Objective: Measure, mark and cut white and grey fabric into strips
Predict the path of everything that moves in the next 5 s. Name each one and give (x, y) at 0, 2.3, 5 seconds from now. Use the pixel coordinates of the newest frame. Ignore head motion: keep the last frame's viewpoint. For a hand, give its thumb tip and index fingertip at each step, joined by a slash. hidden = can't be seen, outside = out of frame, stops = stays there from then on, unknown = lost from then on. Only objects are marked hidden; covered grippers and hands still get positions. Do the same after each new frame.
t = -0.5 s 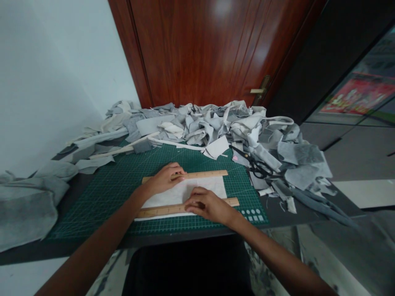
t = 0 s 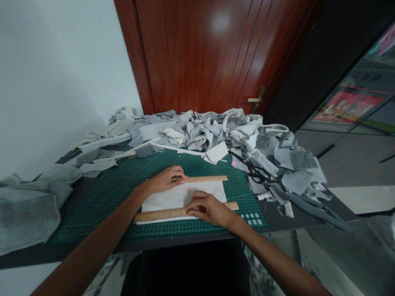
black scissors: (252, 169) (274, 184) (249, 183)
right hand: (188, 216)/(184, 213) (279, 184)/(284, 188) (262, 181)/(262, 188)

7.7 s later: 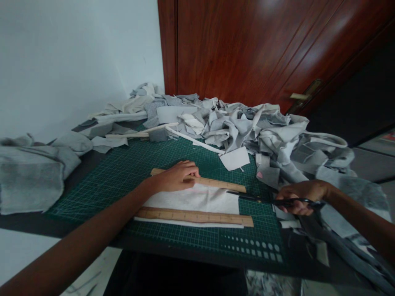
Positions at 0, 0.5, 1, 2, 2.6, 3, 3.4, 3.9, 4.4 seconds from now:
black scissors: (272, 201) (270, 204) (270, 201) (257, 207) (255, 207) (254, 206) (253, 207) stops
left hand: (193, 181)/(195, 181) (193, 181)/(196, 182) (214, 226)/(222, 215) (212, 240)/(220, 231) stops
right hand: (300, 212)/(288, 211) (311, 219)/(287, 218) (308, 219)/(284, 216) (291, 228)/(274, 222) (281, 223)/(271, 221) (278, 223)/(270, 219) (277, 221)/(268, 219) (276, 221)/(267, 220) (273, 223)/(266, 220)

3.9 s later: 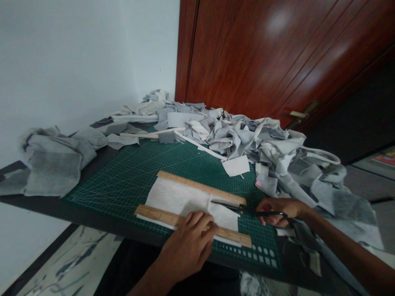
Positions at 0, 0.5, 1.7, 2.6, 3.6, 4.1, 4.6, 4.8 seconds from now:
black scissors: (249, 211) (250, 212) (239, 209) (236, 208) (233, 208) (234, 210) (226, 207) (223, 207)
right hand: (273, 226)/(265, 226) (270, 227)/(264, 226) (257, 225)/(254, 221) (250, 222)/(254, 220) (248, 228)/(253, 224) (250, 220)/(249, 222) (239, 219)/(241, 221) (234, 220)/(239, 219)

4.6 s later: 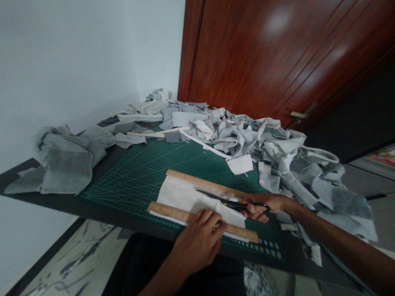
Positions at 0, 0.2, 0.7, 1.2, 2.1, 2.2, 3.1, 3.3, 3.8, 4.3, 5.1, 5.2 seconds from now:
black scissors: (233, 203) (230, 203) (228, 202) (228, 203) (228, 201) (226, 201) (216, 197) (216, 197) (215, 196) (215, 197) (214, 196) (212, 196)
right hand: (247, 213)/(247, 217) (243, 214)/(246, 214) (240, 215)/(246, 211) (239, 216)/(246, 213) (239, 211)/(245, 210) (237, 211)/(243, 211) (225, 205)/(235, 204) (226, 206)/(234, 205) (227, 207)/(234, 204) (227, 208)/(234, 207) (225, 205)/(232, 205) (223, 204)/(230, 205)

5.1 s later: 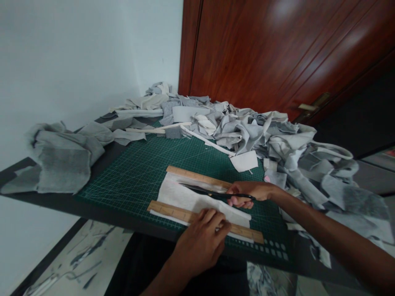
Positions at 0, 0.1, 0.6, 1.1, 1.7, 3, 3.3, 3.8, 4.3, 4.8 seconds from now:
black scissors: (217, 195) (215, 195) (204, 191) (203, 191) (202, 190) (234, 164) (252, 161) (270, 171) stops
wooden ruler: (209, 180) (209, 180) (209, 180) (209, 180) (209, 180) (209, 180) (209, 180) (209, 180) (210, 177) (211, 170)
left hand: (225, 238)/(231, 229) (225, 238)/(230, 229) (225, 238)/(230, 229) (224, 239)/(230, 229) (224, 238)/(230, 229) (223, 238)/(231, 228) (222, 234)/(234, 225) (224, 227)/(235, 221) stops
right hand: (229, 204)/(236, 204) (227, 204)/(233, 204) (215, 204)/(226, 199) (213, 203)/(224, 200) (213, 201)/(224, 198) (238, 179)/(243, 179) (263, 175)/(259, 170) (255, 174)/(250, 173) (239, 191)/(238, 186) (241, 183)/(238, 183)

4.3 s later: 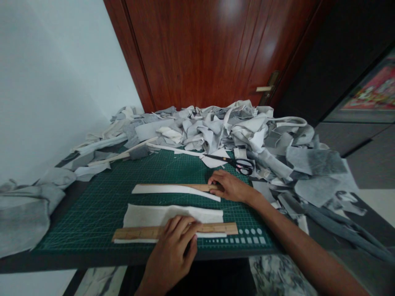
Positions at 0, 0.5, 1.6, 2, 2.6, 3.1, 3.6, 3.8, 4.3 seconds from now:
wooden ruler: (184, 186) (183, 180) (188, 177) (188, 177) (188, 177) (188, 177) (188, 173) stops
narrow white fabric strip: (177, 190) (177, 190) (349, 143) hidden hidden hidden hidden hidden hidden
left hand: (193, 235)/(204, 225) (193, 235)/(204, 224) (193, 237)/(205, 227) (192, 237)/(204, 227) (193, 239)/(202, 233) (194, 238)/(204, 230) (173, 237)/(186, 231) (147, 240)/(159, 231) (140, 244)/(151, 238)
right hand: (211, 192)/(210, 187) (212, 183)/(211, 183) (341, 149)/(300, 137) unknown

